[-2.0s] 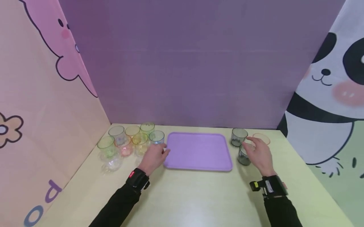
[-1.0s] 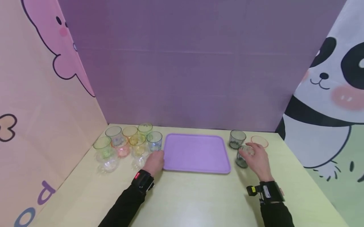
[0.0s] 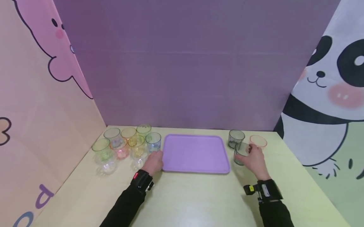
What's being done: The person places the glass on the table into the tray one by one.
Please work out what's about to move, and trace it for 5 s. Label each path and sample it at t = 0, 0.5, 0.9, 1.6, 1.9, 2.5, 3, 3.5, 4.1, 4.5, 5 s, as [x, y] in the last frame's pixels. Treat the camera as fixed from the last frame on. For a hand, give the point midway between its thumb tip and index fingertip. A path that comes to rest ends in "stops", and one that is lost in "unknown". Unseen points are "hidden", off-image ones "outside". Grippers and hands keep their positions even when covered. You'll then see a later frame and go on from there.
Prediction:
smoky gray glass: [241, 154] [238, 150] [229, 147] [217, 140] [215, 138] [217, 136] stops
right hand: [243, 150] [238, 145] [228, 141] [216, 137] [215, 135] [218, 132] [218, 132] [218, 129] [221, 126] [229, 126] [242, 130]

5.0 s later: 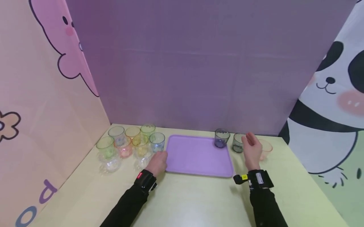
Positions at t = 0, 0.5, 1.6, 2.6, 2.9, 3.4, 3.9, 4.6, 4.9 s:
pink glass: [264, 149] [264, 149] [261, 150] [257, 147] [256, 146] [249, 146] [239, 143] [227, 148] [225, 149]
right hand: [247, 133] [260, 136] [266, 147] [260, 141] [258, 140] [250, 139] [239, 138] [225, 144] [224, 146]

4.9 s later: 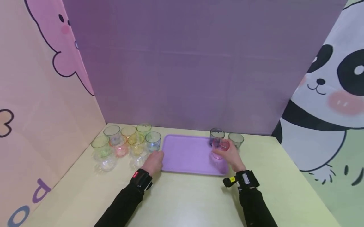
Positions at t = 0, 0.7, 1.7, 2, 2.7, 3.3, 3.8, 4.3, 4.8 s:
right hand: [219, 145] [218, 146] [219, 145] [219, 145] [226, 138] [239, 138] [241, 138] [237, 137] [238, 137]

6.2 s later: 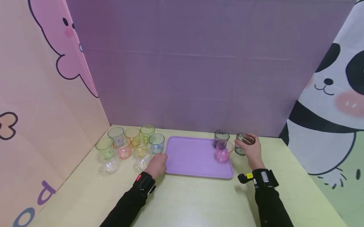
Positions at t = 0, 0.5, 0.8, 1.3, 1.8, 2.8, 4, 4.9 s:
smoky gray glass: [243, 144] [246, 147] [246, 151] [242, 153] [237, 159] [228, 164] stops
right hand: [243, 136] [245, 139] [246, 143] [242, 148] [235, 155] [228, 163] [239, 154] [233, 163]

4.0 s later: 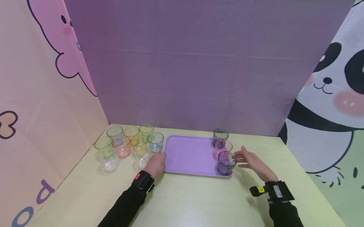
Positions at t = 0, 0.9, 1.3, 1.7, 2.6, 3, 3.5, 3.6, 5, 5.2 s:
clear glass: [141, 160] [141, 160] [141, 160] [141, 160] [141, 160] [141, 160] [143, 162] [143, 162] [187, 135] [190, 134]
left hand: [165, 163] [165, 163] [165, 163] [166, 161] [152, 146] [146, 150] [147, 152] [148, 151] [190, 132] [194, 132]
right hand: [238, 152] [232, 162] stops

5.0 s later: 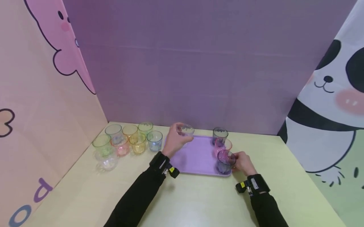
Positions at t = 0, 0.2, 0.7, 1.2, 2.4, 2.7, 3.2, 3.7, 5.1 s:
clear glass: [185, 134] [189, 133] [193, 131] [197, 133] [202, 136] [204, 136] stops
left hand: [189, 131] [194, 130] [197, 128] [199, 130] [203, 134] [204, 133] [205, 133] [202, 133] [176, 135]

